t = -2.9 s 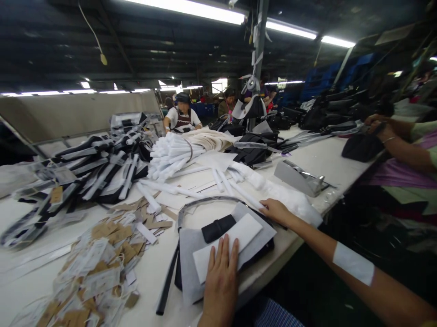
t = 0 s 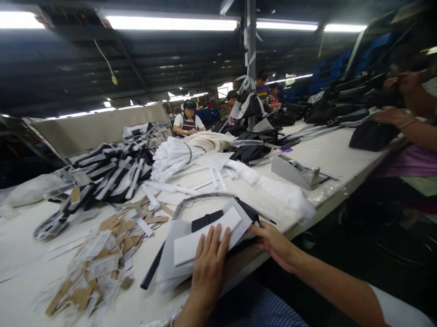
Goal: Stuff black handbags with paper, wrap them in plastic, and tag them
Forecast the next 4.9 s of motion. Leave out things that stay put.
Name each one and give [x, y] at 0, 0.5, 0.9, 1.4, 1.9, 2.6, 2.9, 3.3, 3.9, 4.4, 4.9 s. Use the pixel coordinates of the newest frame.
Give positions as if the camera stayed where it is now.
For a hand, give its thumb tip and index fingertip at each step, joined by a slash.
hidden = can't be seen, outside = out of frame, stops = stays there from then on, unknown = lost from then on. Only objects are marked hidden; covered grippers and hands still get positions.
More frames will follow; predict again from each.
black handbag with white wrapping sheet and foam pad: [207, 238] [203, 235] [200, 232] [194, 232] [204, 230] [212, 233] stops
left hand: [225, 251]/[228, 230] [211, 242]/[220, 223] [207, 241]/[216, 220] [203, 234]/[203, 212] [213, 235]/[219, 216] [231, 238]/[234, 225] stops
right hand: [247, 224]/[242, 222] [259, 206]/[261, 213] [269, 198]/[267, 201] [248, 226]/[244, 224] [232, 230]/[222, 228] [248, 233]/[239, 236] [221, 200]/[222, 203] [224, 194]/[227, 196] [219, 193]/[222, 193] [219, 182]/[220, 174] [232, 197]/[217, 202]

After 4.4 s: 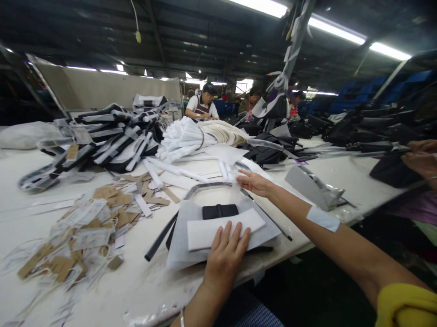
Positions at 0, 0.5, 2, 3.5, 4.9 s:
left hand: [244, 246]/[250, 230] [244, 246]/[251, 230] [245, 243]/[249, 230] [242, 244]/[248, 231] [249, 253]/[258, 240]
right hand: [235, 179]/[236, 170] [245, 198]/[227, 199] [228, 196]/[227, 193] [259, 228]/[251, 231] [238, 217]/[237, 217]

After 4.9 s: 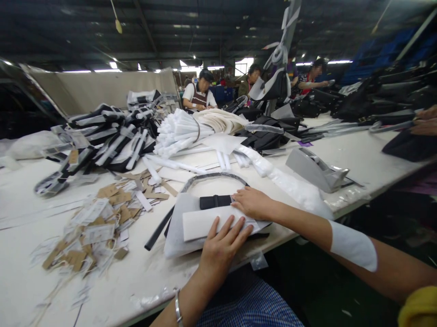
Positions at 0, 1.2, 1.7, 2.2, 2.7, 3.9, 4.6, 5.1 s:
short translucent white wrapping strip: [259, 262] [256, 267] [262, 276] [259, 246] [251, 225] [249, 217] stops
piece of clear tape: hidden hidden hidden hidden hidden hidden [327, 166] [352, 169]
right hand: [234, 206]/[234, 206] [266, 266]/[252, 266] [279, 288]/[260, 287] [270, 244]/[254, 246] [249, 214]/[246, 218] [290, 180]/[287, 179] [317, 159]/[325, 165] [356, 160]/[355, 166]

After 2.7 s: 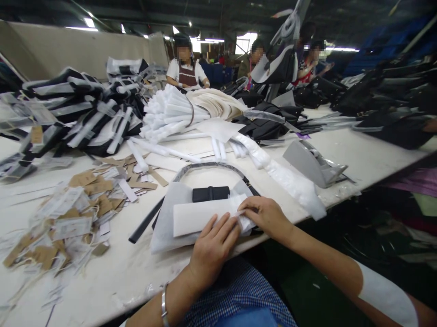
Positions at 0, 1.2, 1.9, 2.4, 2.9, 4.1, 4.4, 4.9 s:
short translucent white wrapping strip: [244, 221] [245, 213] [245, 212] [244, 214] [245, 212] [243, 223] [243, 223] [242, 216]
piece of clear tape: hidden hidden [327, 161] [353, 167] [347, 179] [239, 216] [238, 214] [237, 205]
right hand: [243, 209]/[240, 214] [290, 176]/[286, 174] [318, 154]/[324, 160] [359, 157]/[356, 164] [345, 176]/[345, 180] [244, 217]/[245, 217] [242, 217]/[241, 211] [235, 206]/[237, 193]

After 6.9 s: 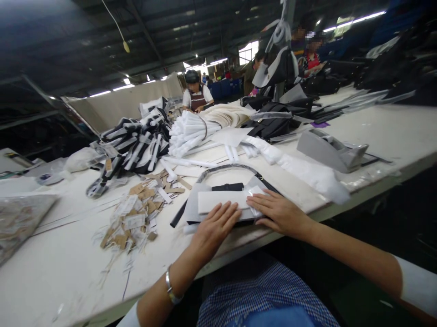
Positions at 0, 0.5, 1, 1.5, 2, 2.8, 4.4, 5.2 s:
black handbag with white wrapping sheet and foam pad: [227, 203] [229, 202] [225, 198] [221, 193] [222, 192] [222, 192] [227, 198] [223, 208]
short translucent white wrapping strip: [254, 205] [253, 203] [245, 193] [240, 182] [242, 183] [242, 182] [251, 190] hidden
left hand: [229, 226]/[241, 213] [208, 224]/[218, 211] [213, 228]/[211, 206] [205, 217]/[207, 200] [206, 216]/[209, 200] [205, 216]/[208, 200] [213, 220]/[221, 208] [220, 230]/[227, 219]
right hand: [258, 220]/[245, 204] [253, 233]/[244, 224] [241, 240]/[238, 233] [289, 182]/[282, 182] [293, 172]/[289, 170] [286, 168]/[284, 170] [239, 227]/[234, 229] [202, 182]/[209, 182]

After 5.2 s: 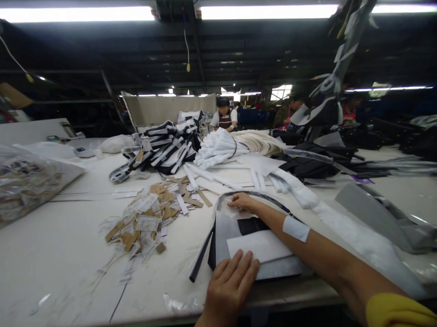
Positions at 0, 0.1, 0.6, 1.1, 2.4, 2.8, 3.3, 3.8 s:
right hand: [225, 203]/[231, 205] [226, 204]/[233, 203] [232, 191]/[233, 186] [227, 195]/[225, 195] [234, 203]/[230, 202] [236, 205]/[233, 201] [229, 205]/[231, 209] [232, 209]/[232, 202]

